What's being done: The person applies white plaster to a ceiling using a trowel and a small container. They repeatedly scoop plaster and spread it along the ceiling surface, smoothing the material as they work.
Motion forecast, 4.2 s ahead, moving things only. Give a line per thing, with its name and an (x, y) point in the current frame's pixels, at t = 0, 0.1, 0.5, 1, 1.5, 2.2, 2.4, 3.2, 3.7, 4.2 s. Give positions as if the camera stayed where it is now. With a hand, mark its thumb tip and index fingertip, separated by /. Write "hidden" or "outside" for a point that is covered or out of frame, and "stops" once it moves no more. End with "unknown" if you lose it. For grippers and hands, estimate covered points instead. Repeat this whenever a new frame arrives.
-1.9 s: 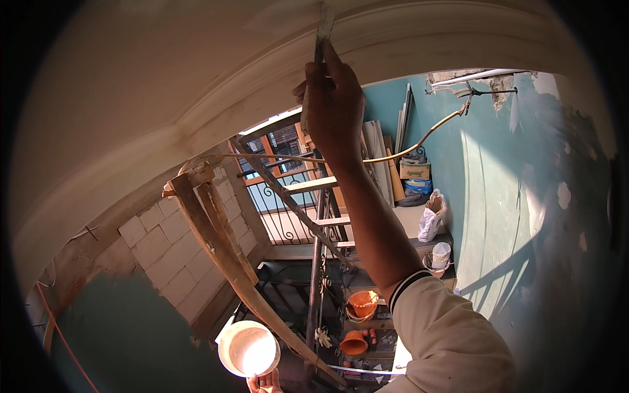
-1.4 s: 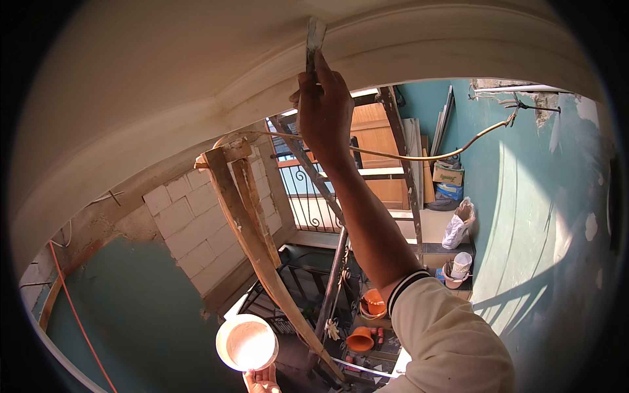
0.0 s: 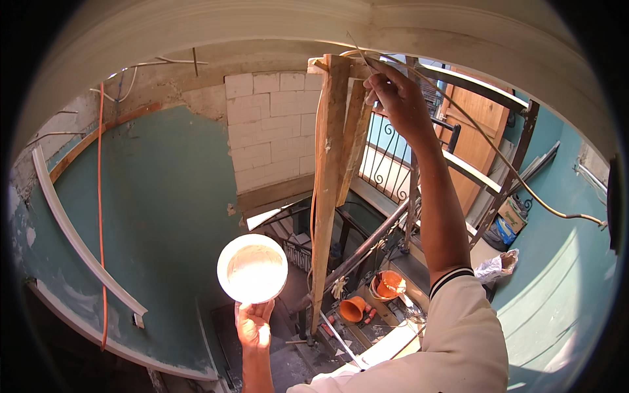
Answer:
white plastic plaster container: (253, 269) (265, 251) (241, 249) (242, 270) (232, 275) (232, 277) (233, 277) (255, 268) (236, 258) (264, 275)
metal putty knife: (366, 59) (337, 158) (352, 180) (382, 27) (385, 20) (392, 20) (402, 19) (357, 186) (370, 222) (410, 19)
left hand: (248, 299)/(246, 288) (254, 288)/(252, 278) (234, 283)/(238, 275) (232, 300)/(237, 293) (225, 305)/(230, 298) (226, 307)/(228, 300) (226, 307)/(229, 300) (243, 299)/(246, 290) (229, 293)/(234, 283) (256, 304)/(257, 296)
right hand: (374, 83)/(369, 69) (352, 173)/(339, 155) (363, 193)/(359, 179) (379, 34)/(382, 25) (385, 28)/(388, 20) (392, 28)/(395, 21) (403, 30)/(405, 21) (372, 196)/(358, 188) (379, 234)/(373, 223) (430, 29)/(421, 20)

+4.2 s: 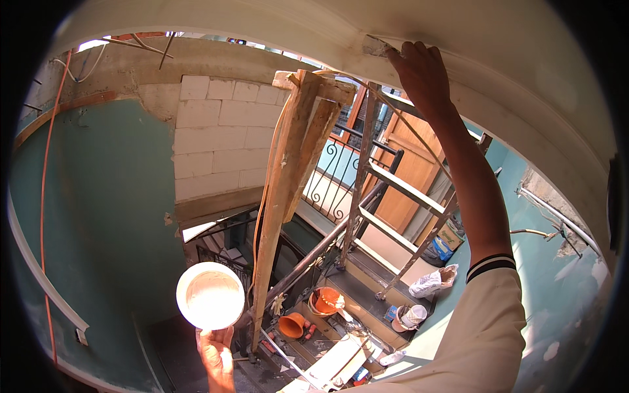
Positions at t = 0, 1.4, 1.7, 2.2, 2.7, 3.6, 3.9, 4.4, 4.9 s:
white plastic plaster container: (210, 296) (219, 302) (227, 301) (241, 299) (241, 300) (196, 311) (201, 310) (210, 307) (233, 305)
metal putty knife: (385, 50) (422, 50) (455, 59) (506, 85) (486, 94) (361, 46) (369, 46) (413, 55) (487, 85)
left hand: (206, 327)/(205, 318) (215, 332)/(211, 323) (219, 330)/(218, 321) (228, 326)/(229, 318) (223, 325)/(228, 320) (193, 341)/(193, 331) (195, 339)/(195, 330) (201, 337)/(201, 328) (218, 332)/(219, 323)
right hand: (402, 62)/(395, 53) (441, 61)/(438, 54) (476, 74)/(467, 61) (532, 108)/(518, 85) (501, 120)/(494, 99) (360, 60)/(362, 49) (368, 60)/(372, 49) (414, 72)/(417, 60) (489, 106)/(491, 92)

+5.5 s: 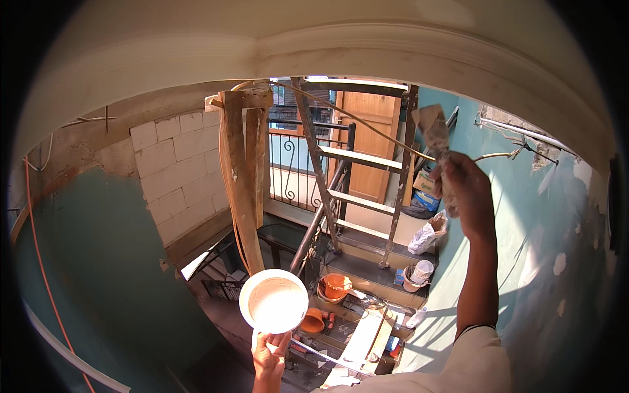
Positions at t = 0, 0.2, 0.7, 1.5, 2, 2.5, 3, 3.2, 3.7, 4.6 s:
white plastic plaster container: (273, 302) (287, 292) (242, 302) (255, 314) (258, 314) (270, 310) (283, 305) (285, 303) (277, 303) (239, 316)
metal putty knife: (440, 152) (337, 299) (333, 122) (273, 39) (299, 33) (380, 27) (458, 39) (502, 53) (374, 78) (287, 50)
left hand: (266, 333)/(267, 324) (279, 324)/(279, 315) (241, 333)/(243, 324) (252, 343)/(253, 337) (257, 343)/(254, 335) (265, 338)/(263, 329) (275, 333)/(274, 323) (276, 331)/(276, 322) (270, 333)/(269, 323) (240, 344)/(238, 337)
right hand: (438, 170)/(431, 167) (350, 298)/(347, 299) (362, 138)/(345, 124) (289, 42)/(283, 35) (319, 36)/(313, 29) (409, 36)/(393, 23) (495, 55)/(472, 37) (536, 79)/(515, 54) (385, 93)/(378, 77) (291, 62)/(292, 52)

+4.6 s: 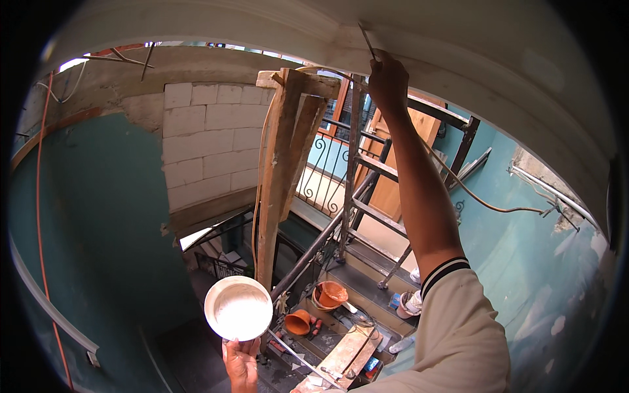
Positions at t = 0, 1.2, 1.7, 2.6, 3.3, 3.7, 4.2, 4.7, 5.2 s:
white plastic plaster container: (239, 309) (274, 301) (269, 313) (255, 314) (263, 315) (291, 301) (310, 287) (328, 289) (342, 291)
metal putty knife: (371, 47) (412, 109) (361, 71) (354, 63) (443, 90) (346, 297) (500, 294) (606, 250) hidden
left hand: (234, 339)/(232, 329) (262, 333)/(259, 322) (262, 343)/(255, 331) (249, 344)/(243, 333) (255, 346)/(248, 333) (276, 330)/(277, 319) (287, 314)/(294, 310) (299, 308)/(314, 310) (314, 312)/(320, 310)
right hand: (372, 60)/(375, 51) (419, 131)/(418, 117) (362, 84)/(362, 74) (359, 76)/(357, 68) (450, 114)/(449, 98) (369, 301)/(361, 302) (494, 306)/(493, 296) (603, 250)/(606, 242) (603, 258)/(607, 250)

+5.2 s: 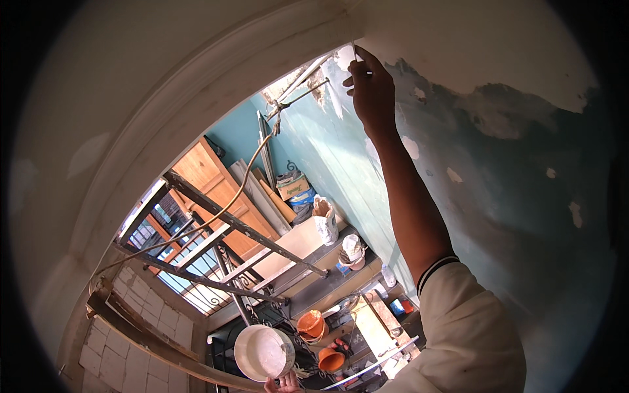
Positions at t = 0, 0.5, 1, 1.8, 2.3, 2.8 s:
metal putty knife: (355, 51) (340, 54) (351, 35) (347, 33) (340, 27) (344, 20)
right hand: (352, 64)/(350, 52) (344, 65)/(343, 49) (356, 61)/(356, 44) (357, 58)/(354, 41) (352, 53)/(347, 36) (357, 49)/(353, 29)

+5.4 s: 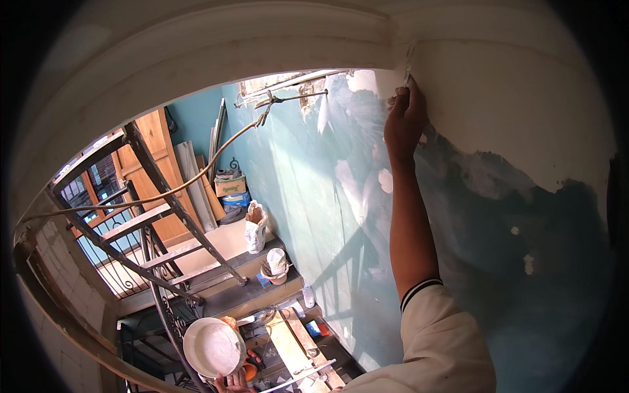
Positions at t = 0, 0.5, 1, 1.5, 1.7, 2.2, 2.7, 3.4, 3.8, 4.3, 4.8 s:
white plastic plaster container: hidden (219, 346) (216, 344) (213, 343) (212, 343) (207, 343) (205, 343) (212, 344) (243, 329) (284, 299) (292, 283)
metal putty knife: (408, 72) (400, 64) (388, 44) (384, 47) (387, 46) (374, 49) (386, 48) (409, 58) (433, 76) (430, 71) (415, 48)
right hand: (401, 92)/(404, 79) (398, 88)/(403, 71) (381, 71)/(392, 50) (379, 71)/(385, 52) (383, 71)/(389, 51) (373, 74)/(380, 53) (380, 76)/(388, 56) (399, 84)/(408, 67) (422, 93)/(428, 81) (421, 90)/(428, 72) (413, 65)/(415, 44)

